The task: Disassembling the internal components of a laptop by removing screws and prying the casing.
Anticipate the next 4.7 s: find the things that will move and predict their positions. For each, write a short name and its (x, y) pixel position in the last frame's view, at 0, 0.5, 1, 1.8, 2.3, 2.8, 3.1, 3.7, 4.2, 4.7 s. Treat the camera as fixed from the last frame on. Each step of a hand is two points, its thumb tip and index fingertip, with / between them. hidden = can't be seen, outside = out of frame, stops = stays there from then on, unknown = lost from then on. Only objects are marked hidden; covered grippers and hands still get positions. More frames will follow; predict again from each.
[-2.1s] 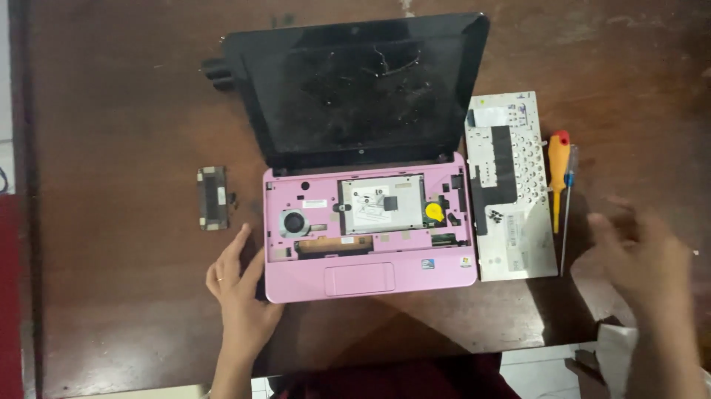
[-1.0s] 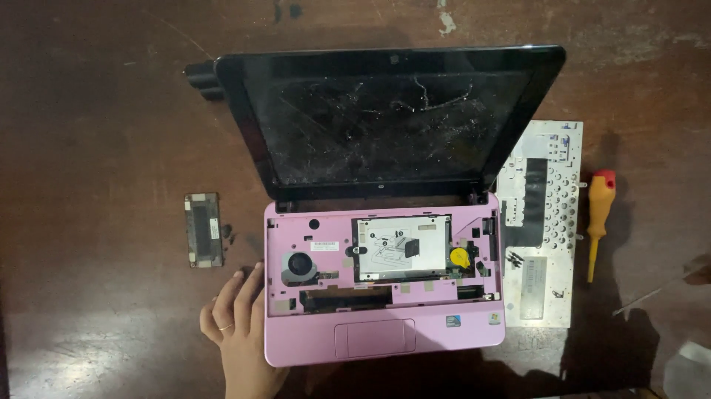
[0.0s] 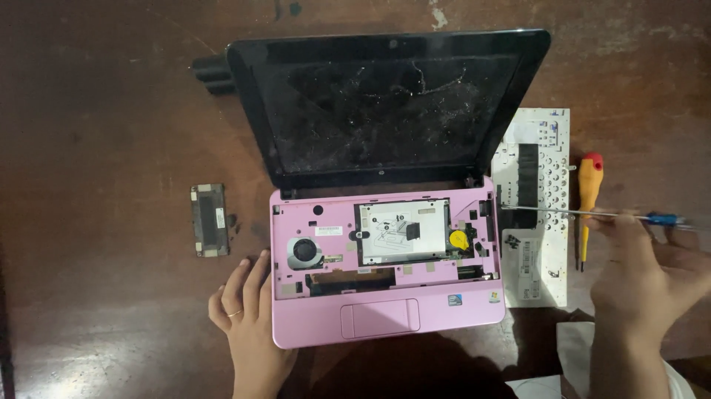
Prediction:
long screwdriver with clear blue handle: (617, 215) (589, 211) (564, 221) (543, 242) (525, 290) (526, 323) (527, 347) (538, 329) stops
left hand: (300, 306)/(277, 267) (301, 305)/(278, 267) (301, 305)/(279, 264) (299, 307)/(295, 264) (293, 306)/(253, 245) (291, 313)/(256, 252) (286, 319)/(271, 257) (353, 354)/(316, 326) (396, 340)/(390, 328) (416, 326)/(407, 285)
right hand: (622, 212)/(617, 225) (590, 211)/(666, 206) (572, 224)/(622, 232) (568, 265)/(600, 293) (533, 304)/(549, 319) (619, 388)/(667, 344) (393, 348)/(395, 287) (403, 348)/(389, 286) stops

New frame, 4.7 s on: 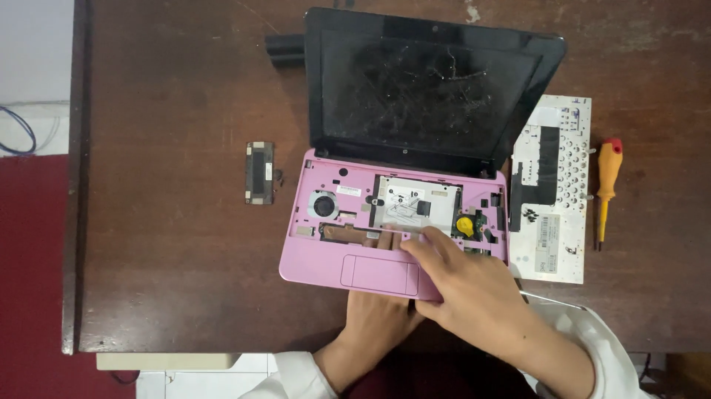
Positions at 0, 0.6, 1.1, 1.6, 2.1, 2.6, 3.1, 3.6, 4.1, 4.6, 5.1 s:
long screwdriver with clear blue handle: (544, 298) (602, 278) (646, 263) (556, 260) (469, 244) (475, 250) (507, 256) (547, 264) (550, 272) (688, 145) (676, 175)
left hand: (430, 283)/(424, 239) (444, 281)/(424, 225) (439, 281)/(424, 221) (444, 277)/(424, 218) (442, 278)/(424, 217) (449, 286)/(426, 218) (439, 285)/(437, 226) (433, 290)/(422, 240) (403, 300)/(397, 272) (422, 287)/(411, 240) (422, 290)/(411, 250)
right hand: (414, 303)/(410, 243) (512, 321)/(505, 294) (685, 280)/(697, 275) (565, 268)/(594, 271) (490, 298)/(492, 287) (492, 298)/(496, 298) unknown

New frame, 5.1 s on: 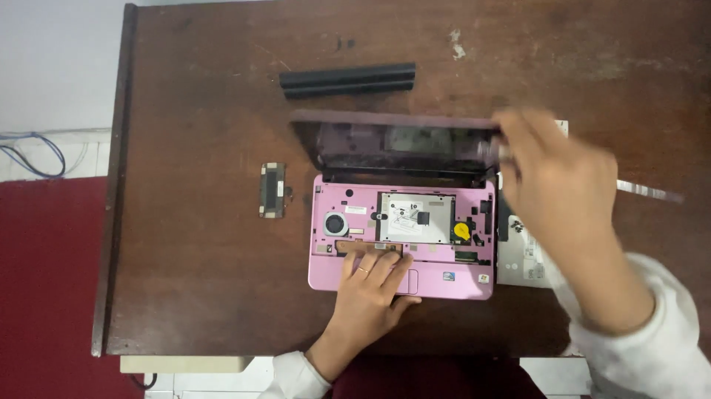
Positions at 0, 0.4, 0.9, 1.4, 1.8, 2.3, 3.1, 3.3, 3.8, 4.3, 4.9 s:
pink laptop: (402, 199) (410, 226) (405, 225) (400, 245) (406, 185) (371, 202) (378, 194) (385, 195) (430, 184) (415, 176) (412, 176)
long screwdriver with clear blue handle: (624, 186) (511, 316) (562, 250) (547, 282) (476, 294) (430, 322) (551, 366) (584, 378) (607, 322) (604, 298) (623, 323)
left hand: (420, 296)/(409, 258) (423, 295)/(410, 261) (418, 298)/(404, 260) (396, 285)/(384, 258) (365, 294)/(352, 257) (435, 347)/(350, 236) (409, 317)/(408, 255) (379, 308)/(403, 263) (366, 265)/(401, 218) (384, 249)/(394, 222) (381, 246)/(392, 224)
right hand: (512, 143)/(500, 131) (493, 285)/(490, 259) (543, 212)/(506, 222) (498, 303)/(475, 248) (428, 288)/(448, 278) (387, 305)/(416, 330) (515, 352)/(478, 338) (634, 375)/(589, 345) (666, 339)/(618, 329) (651, 320)/(611, 297) (611, 329)/(650, 335)

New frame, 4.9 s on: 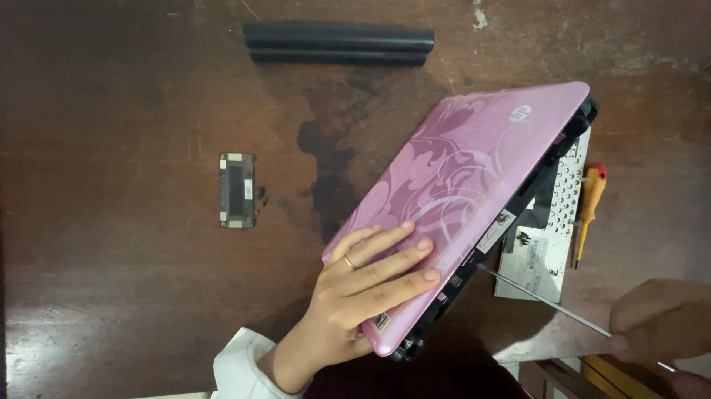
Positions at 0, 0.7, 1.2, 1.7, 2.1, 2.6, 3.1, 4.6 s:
pink laptop: (461, 211) (460, 214) (466, 224) (465, 223) (465, 219) (462, 212) (435, 212) (424, 247)
long screwdriver with clear blue handle: (617, 337) (617, 357) (636, 379) (688, 267) (664, 248) (638, 226) (663, 230) (663, 230)
left hand: (417, 304)/(434, 277) (387, 348)/(433, 282) (386, 355)/(431, 282) (413, 304)/(429, 278) (394, 337)/(429, 278) (399, 292)/(397, 225) (357, 258)/(360, 221) (329, 227)/(284, 158)
right hand: (608, 345)/(639, 349) (522, 292)/(563, 304) (640, 336)/(593, 341) (608, 268)/(596, 271) (659, 215)/(645, 258) (613, 214)/(610, 209) (607, 227)/(634, 195) (486, 368)/(585, 334)

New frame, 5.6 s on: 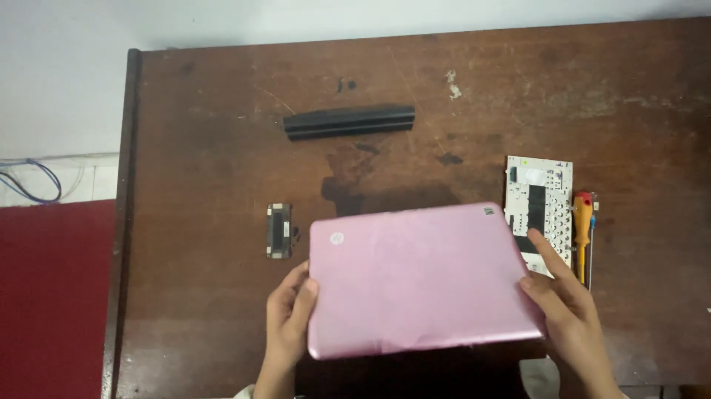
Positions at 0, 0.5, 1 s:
pink laptop: (422, 280) (417, 256) (402, 223)
left hand: (314, 283)/(324, 262) (373, 288)/(363, 274) (374, 276)/(364, 242)
right hand: (527, 280)/(525, 240) (521, 297)/(516, 246) (494, 121)/(525, 160)

